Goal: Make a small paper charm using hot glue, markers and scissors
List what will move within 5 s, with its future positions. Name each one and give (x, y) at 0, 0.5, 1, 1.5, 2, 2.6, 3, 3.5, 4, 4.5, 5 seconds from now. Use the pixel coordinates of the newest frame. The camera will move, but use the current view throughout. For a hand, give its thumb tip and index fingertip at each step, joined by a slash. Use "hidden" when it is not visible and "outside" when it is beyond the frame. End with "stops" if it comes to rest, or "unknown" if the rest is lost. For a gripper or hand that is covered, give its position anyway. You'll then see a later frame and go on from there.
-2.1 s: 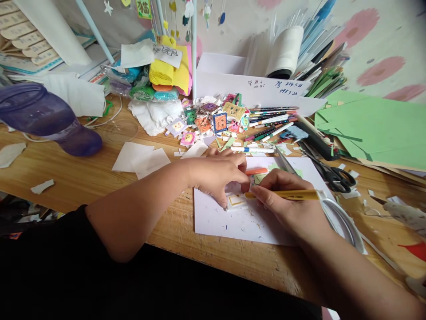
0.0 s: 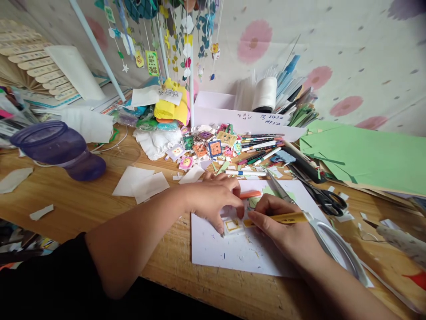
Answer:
yellow marker: (282, 219) (278, 221) (275, 222) (274, 222) (272, 223) (276, 220) (273, 220) (271, 222) (276, 219) stops
right hand: (247, 211)/(261, 223) (246, 211)/(257, 224) (244, 213)/(258, 226) (242, 214)/(254, 226) (240, 215)/(252, 227) (242, 211)/(254, 223) (243, 212)/(255, 222) (241, 213)/(252, 223) (244, 210)/(256, 222) stops

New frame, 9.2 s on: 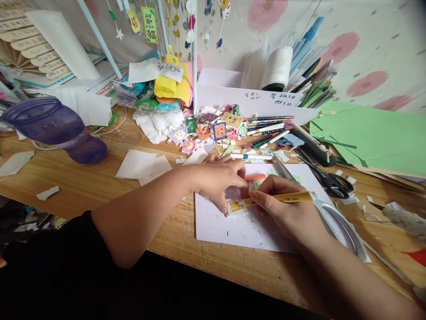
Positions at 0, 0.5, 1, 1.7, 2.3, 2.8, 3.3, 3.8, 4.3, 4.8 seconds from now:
yellow marker: (283, 198) (285, 198) (285, 200) (290, 196) (287, 195) (288, 198) (286, 197) (319, 189) (371, 183) (326, 173)
clear marker cap: hidden hidden hidden hidden hidden hidden hidden hidden (232, 156) (248, 160)
left hand: (228, 217)/(240, 198) (228, 216)/(241, 198) (229, 215)/(241, 200) (228, 216)/(244, 202) (228, 217)/(241, 199) (228, 216)/(242, 201) (228, 215)/(240, 198) (226, 214)/(246, 197) (221, 166)/(223, 163) (241, 163)/(240, 157)
right hand: (250, 192)/(261, 203) (251, 190)/(262, 202) (252, 193)/(263, 204) (256, 189)/(269, 201) (253, 189)/(264, 200) (254, 189)/(267, 201) (251, 189)/(262, 200) (286, 174)/(299, 189) (336, 160)/(335, 166) (317, 163)/(317, 169)

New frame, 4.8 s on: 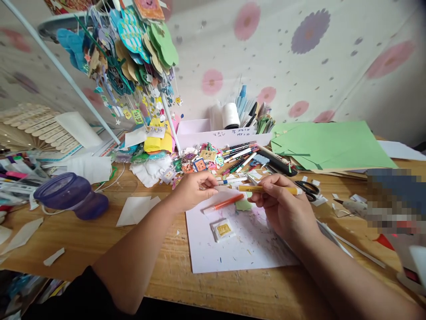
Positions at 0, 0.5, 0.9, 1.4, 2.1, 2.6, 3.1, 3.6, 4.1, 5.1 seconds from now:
yellow marker: (266, 189) (268, 192) (263, 196) (258, 192) (260, 197) (218, 180) stops
orange marker: (225, 203) (225, 203) (225, 203) (225, 203) (224, 203) (224, 204) (244, 189) (264, 206) (286, 202) (258, 212)
clear marker cap: (222, 188) (224, 190) (225, 192) (226, 190) (230, 198) hidden hidden hidden hidden hidden
clear marker cap: (208, 210) (208, 210) (208, 210) (208, 210) (208, 210) (208, 210) (216, 195) (227, 206) hidden hidden
left hand: (217, 191)/(216, 187) (219, 194)/(218, 189) (223, 198)/(219, 191) (227, 194)/(222, 193) (231, 203)/(226, 201) (209, 184)/(207, 181) (224, 194)/(219, 202) (236, 206)/(227, 215) (221, 200)/(226, 202) (218, 238)/(228, 223)
right hand: (262, 183)/(264, 187) (262, 187)/(265, 191) (254, 193)/(256, 194) (254, 187)/(257, 192) (253, 191)/(259, 196) (240, 202)/(233, 197) (250, 187)/(253, 183) (244, 201)/(247, 206) (267, 197)/(274, 204) (234, 215)/(242, 220)

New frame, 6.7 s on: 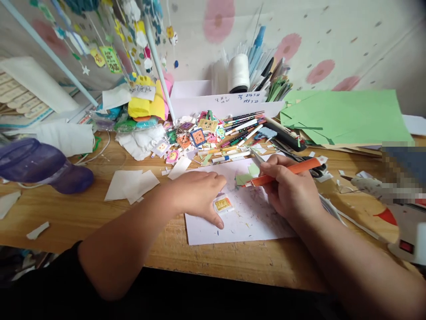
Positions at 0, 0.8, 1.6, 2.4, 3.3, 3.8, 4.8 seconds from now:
orange marker: (285, 172) (279, 175) (329, 177) (334, 195) (338, 196) (334, 196) (334, 200)
small square paper charm: (223, 204) (234, 177) (242, 169) (240, 186) (241, 181) (240, 178) (239, 174)
left hand: (220, 227)/(217, 194) (221, 183)/(234, 157) (228, 171)/(244, 166) (231, 187)/(242, 182) (230, 182)/(245, 178) (229, 179)/(242, 172) (228, 176)/(242, 168)
right hand: (258, 163)/(270, 175) (248, 173)/(250, 162) (298, 174)/(288, 144) (290, 186)/(295, 192) stops

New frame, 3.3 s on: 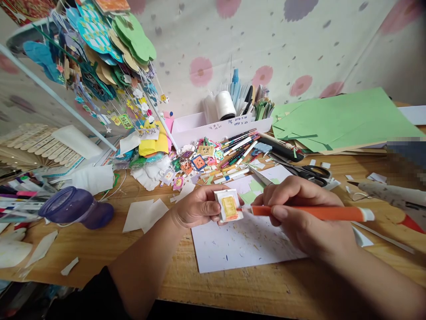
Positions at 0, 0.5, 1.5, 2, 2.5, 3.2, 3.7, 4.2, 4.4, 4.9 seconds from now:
left hand: (221, 208)/(238, 201) (220, 204)/(235, 196) (218, 203)/(232, 192) (218, 203)/(233, 193) (220, 207)/(237, 195) (219, 206)/(236, 197) (220, 204)/(237, 196) (220, 206)/(237, 195) (221, 208)/(236, 199) (223, 210)/(238, 204)
right hand: (270, 208)/(276, 212) (269, 207)/(276, 211) (269, 208)/(276, 211) (272, 207)/(278, 210) (266, 203)/(274, 205) (269, 204)/(276, 205) (269, 210)/(278, 214) (269, 201)/(276, 201) (269, 204)/(277, 208) (266, 204)/(275, 208)

